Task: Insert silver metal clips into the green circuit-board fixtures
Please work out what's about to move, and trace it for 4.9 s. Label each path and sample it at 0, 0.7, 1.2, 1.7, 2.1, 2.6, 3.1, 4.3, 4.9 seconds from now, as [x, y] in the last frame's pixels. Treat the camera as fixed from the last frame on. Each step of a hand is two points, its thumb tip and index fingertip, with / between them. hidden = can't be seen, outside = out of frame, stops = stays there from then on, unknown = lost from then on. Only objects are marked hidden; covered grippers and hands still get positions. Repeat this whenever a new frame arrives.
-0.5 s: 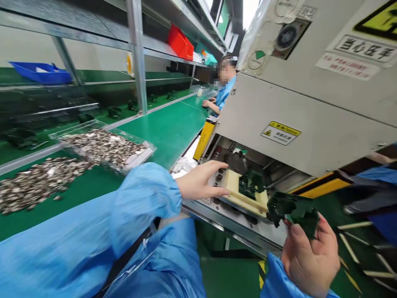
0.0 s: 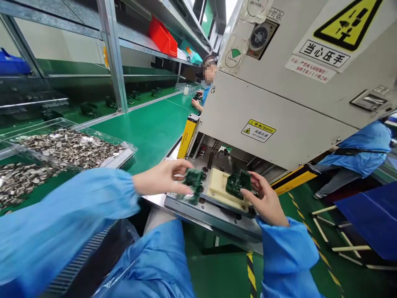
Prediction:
green plastic fixture: [192, 185] [166, 211] [153, 214] hidden outside stops
green plastic fixture: [239, 185] [229, 180] hidden hidden hidden hidden hidden hidden hidden
green plastic fixture: hidden hidden hidden hidden hidden hidden outside [6, 265] outside
left hand: [194, 194]/[196, 173] [156, 227]/[168, 202] [136, 225]/[148, 204] unknown

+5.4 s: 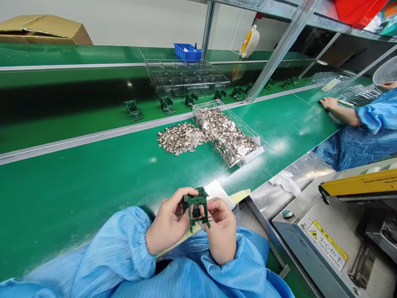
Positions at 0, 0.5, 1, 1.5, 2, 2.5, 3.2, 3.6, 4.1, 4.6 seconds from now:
green plastic fixture: [197, 208] [218, 219] [227, 193] [224, 195] [223, 193] [223, 195] [225, 198] [228, 205] outside outside
sheet of adhesive strips: [217, 194] [217, 194] [212, 215] [207, 222] [210, 221] [209, 224] [205, 227] hidden hidden hidden
left hand: [195, 207]/[199, 196] [216, 218]/[217, 203] [230, 198]/[227, 184] [225, 199]/[224, 185] [223, 196]/[222, 183] [221, 198]/[222, 185] [218, 200]/[223, 188] [222, 208]/[228, 193] outside outside
right hand: [198, 206]/[204, 210] [237, 225]/[234, 225] [221, 216]/[216, 227] [216, 225]/[211, 233] [223, 228]/[221, 233] [229, 201]/[228, 199] [227, 198]/[228, 202] [232, 204]/[235, 209] outside unknown

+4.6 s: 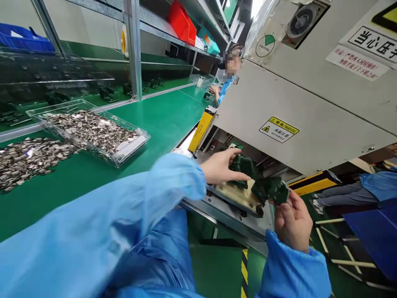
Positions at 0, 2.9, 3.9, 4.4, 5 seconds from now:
green plastic fixture: [243, 168] outside stops
green plastic fixture: hidden hidden outside outside [3, 217]
silver metal clip: hidden hidden [26, 169] [32, 204] hidden

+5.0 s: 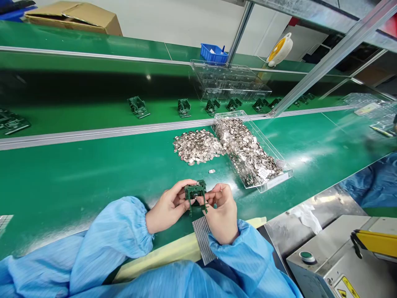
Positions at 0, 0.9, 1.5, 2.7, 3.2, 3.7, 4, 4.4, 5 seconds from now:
green plastic fixture: [196, 197] [193, 202] [195, 214] [242, 216] [242, 216] [240, 218] [243, 224] [245, 227] hidden
sheet of adhesive strips: [205, 240] [205, 240] [205, 240] [231, 255] [227, 250] [229, 256] [227, 260] [228, 262] hidden
left hand: [193, 202]/[197, 185] [189, 201]/[192, 190] [195, 214]/[196, 200] [242, 223]/[239, 204] [241, 220]/[239, 203] [234, 221]/[238, 205] [235, 225]/[242, 211] [235, 227]/[244, 214] outside
right hand: [199, 197]/[212, 192] [195, 202]/[205, 198] [199, 214]/[214, 217] [225, 249]/[215, 259] [216, 247]/[214, 259] [264, 251]/[260, 240] [244, 228]/[242, 227] [244, 225]/[245, 232] unknown

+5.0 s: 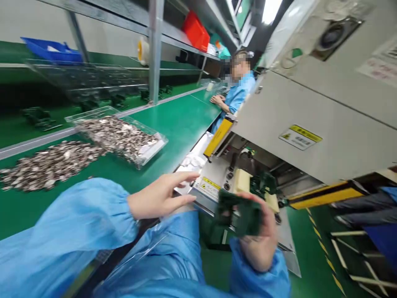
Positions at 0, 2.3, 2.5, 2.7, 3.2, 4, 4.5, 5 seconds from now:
green plastic fixture: [263, 184] outside outside outside stops
green plastic fixture: hidden hidden hidden hidden hidden outside [67, 215] [75, 217]
silver metal clip: [90, 175] [90, 175] [90, 173] [91, 174] [95, 175] [98, 203] hidden hidden
left hand: [196, 201]/[204, 179] outside outside unknown
right hand: [246, 227]/[252, 196] [104, 180]/[104, 177] [90, 175]/[88, 174] [89, 175]/[97, 176] [93, 176]/[96, 177] [96, 201]/[106, 195] [84, 215]/[100, 203] [87, 214]/[100, 206]

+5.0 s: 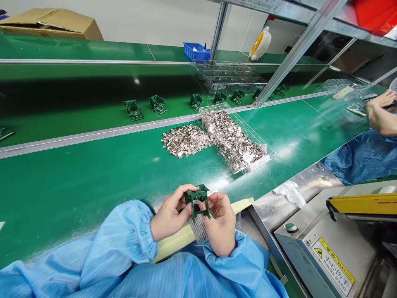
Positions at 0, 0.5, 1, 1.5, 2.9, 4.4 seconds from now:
green plastic fixture: [198, 201] [195, 204] [196, 209] [216, 230] [228, 199] outside
sheet of adhesive strips: [198, 229] [198, 229] [198, 229] [198, 229] [216, 230] hidden
left hand: [194, 204]/[197, 191] [193, 204]/[196, 193] [196, 208]/[197, 197] [217, 229]/[218, 215] [232, 201]/[228, 189] outside
right hand: [201, 202]/[208, 200] [197, 204]/[206, 201] [199, 208]/[210, 209] [226, 232]/[233, 231] [225, 234]/[222, 237] unknown

